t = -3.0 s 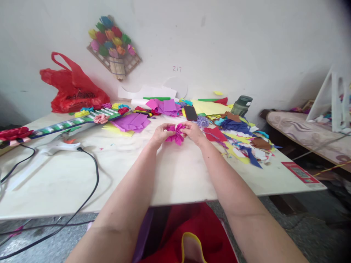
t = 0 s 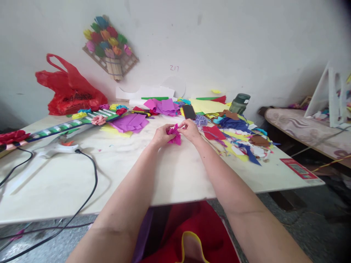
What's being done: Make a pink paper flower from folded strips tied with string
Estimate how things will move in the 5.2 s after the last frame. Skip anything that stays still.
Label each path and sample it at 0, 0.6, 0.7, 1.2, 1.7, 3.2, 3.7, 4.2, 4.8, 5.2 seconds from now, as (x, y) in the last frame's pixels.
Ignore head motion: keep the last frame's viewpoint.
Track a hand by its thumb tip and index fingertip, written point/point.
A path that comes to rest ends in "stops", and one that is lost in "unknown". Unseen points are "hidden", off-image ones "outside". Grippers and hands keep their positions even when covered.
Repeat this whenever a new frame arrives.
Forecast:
left hand: (176, 136)/(175, 126) (174, 136)/(175, 126) (174, 136)/(175, 126) (176, 136)/(177, 127) (175, 134)/(175, 129) (172, 127)/(174, 130) (173, 131)/(173, 133) (172, 131)/(171, 135) (170, 133)/(170, 135) (173, 130)/(171, 136)
right hand: (178, 129)/(180, 128) (179, 127)/(179, 129) (179, 128)/(179, 128) (179, 129)/(179, 129) (178, 129)/(180, 131) (178, 132)/(176, 134) (177, 132)/(173, 135) stops

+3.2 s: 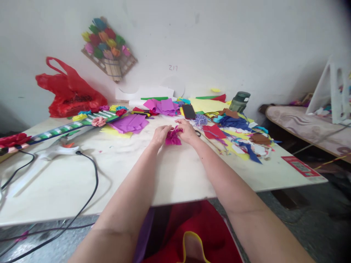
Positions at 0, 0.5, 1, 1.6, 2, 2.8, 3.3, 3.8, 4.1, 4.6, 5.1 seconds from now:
pink paper flower: (174, 136) (172, 137) (172, 138) (171, 138) (171, 139) (170, 140) (169, 140) (169, 139) (169, 139) (167, 137) (167, 134)
left hand: (172, 127)/(174, 130) (173, 131)/(173, 133) (172, 131)/(171, 135) (170, 133)/(170, 135) (173, 130)/(170, 136) (171, 131)/(168, 136) (170, 130)/(168, 134) (171, 129)/(168, 134) (171, 131)/(169, 135) (171, 131)/(168, 133) (170, 125)/(167, 128)
right hand: (178, 132)/(175, 133) (176, 132)/(173, 135) (176, 133)/(173, 135) (177, 133)/(173, 136) (176, 134)/(172, 136) (174, 135)/(171, 137) (173, 133)/(170, 136) (173, 134)/(170, 137) (172, 135)/(171, 138) (171, 133)/(168, 136) (171, 130)/(169, 132)

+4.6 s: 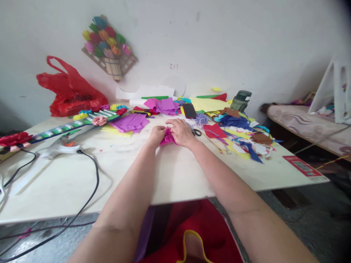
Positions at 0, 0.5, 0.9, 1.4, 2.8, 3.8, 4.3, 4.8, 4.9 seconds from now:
pink paper flower: (168, 137) (167, 133) (167, 135) (167, 136) (172, 139) (177, 138) (177, 139) stops
left hand: (171, 131)/(169, 132) (171, 124)/(168, 127) (173, 126)/(168, 130) (172, 129)/(168, 132) (173, 122)/(175, 127) (179, 138)/(175, 131) (179, 140)/(175, 136) (179, 141)/(176, 138) (179, 142)/(177, 139)
right hand: (172, 132)/(168, 135) (171, 129)/(169, 131) (171, 129)/(169, 132) (170, 131)/(168, 133) (177, 135)/(176, 135) (180, 133)/(180, 133) (176, 133)/(181, 133) (176, 136)/(178, 134) (178, 137)/(178, 135)

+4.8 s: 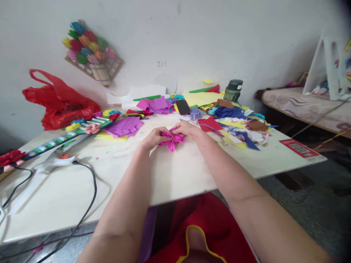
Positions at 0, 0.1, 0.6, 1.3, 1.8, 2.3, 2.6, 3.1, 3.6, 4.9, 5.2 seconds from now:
pink paper flower: (172, 139) (172, 140) (173, 143) (170, 142) (169, 141) (171, 133) (167, 132) (167, 134) (169, 137) stops
left hand: (173, 140)/(170, 136) (173, 140)/(171, 138) (172, 143)/(173, 140) (168, 142)/(168, 137) (167, 141)/(166, 137) (169, 135)/(166, 132) (167, 132)/(164, 126) (160, 121)/(166, 127) (168, 130)/(166, 133) (169, 132)/(168, 130) (169, 131)/(168, 129)
right hand: (170, 135)/(172, 133) (172, 136)/(171, 133) (175, 139)/(174, 139) (173, 138)/(172, 138) (172, 138)/(172, 138) (174, 120)/(171, 126) (172, 126)/(172, 126) (173, 127)/(171, 123) (172, 129)/(168, 123) (170, 127)/(168, 123) (169, 127)/(167, 124)

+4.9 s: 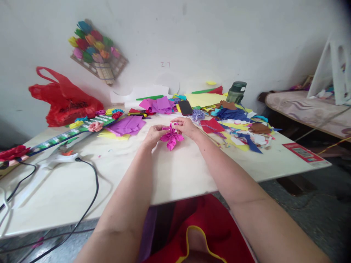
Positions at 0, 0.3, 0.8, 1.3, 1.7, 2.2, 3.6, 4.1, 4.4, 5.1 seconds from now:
right hand: (172, 127)/(170, 123) (171, 127)/(170, 124) (174, 129)/(170, 124) (174, 128)/(173, 124) (174, 127)/(172, 127) (174, 127)/(173, 130) (172, 127)/(173, 130) stops

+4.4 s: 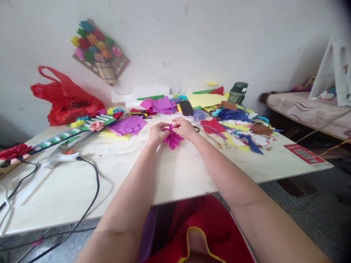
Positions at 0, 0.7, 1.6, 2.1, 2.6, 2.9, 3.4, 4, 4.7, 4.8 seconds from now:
right hand: (173, 129)/(173, 131) (174, 131)/(172, 132) (172, 131)/(172, 133) (172, 131)/(172, 133) (171, 132)/(170, 134) (171, 132)/(169, 134) (174, 126)/(176, 131) (173, 128)/(173, 131) (177, 124)/(173, 123) (177, 125)/(175, 126)

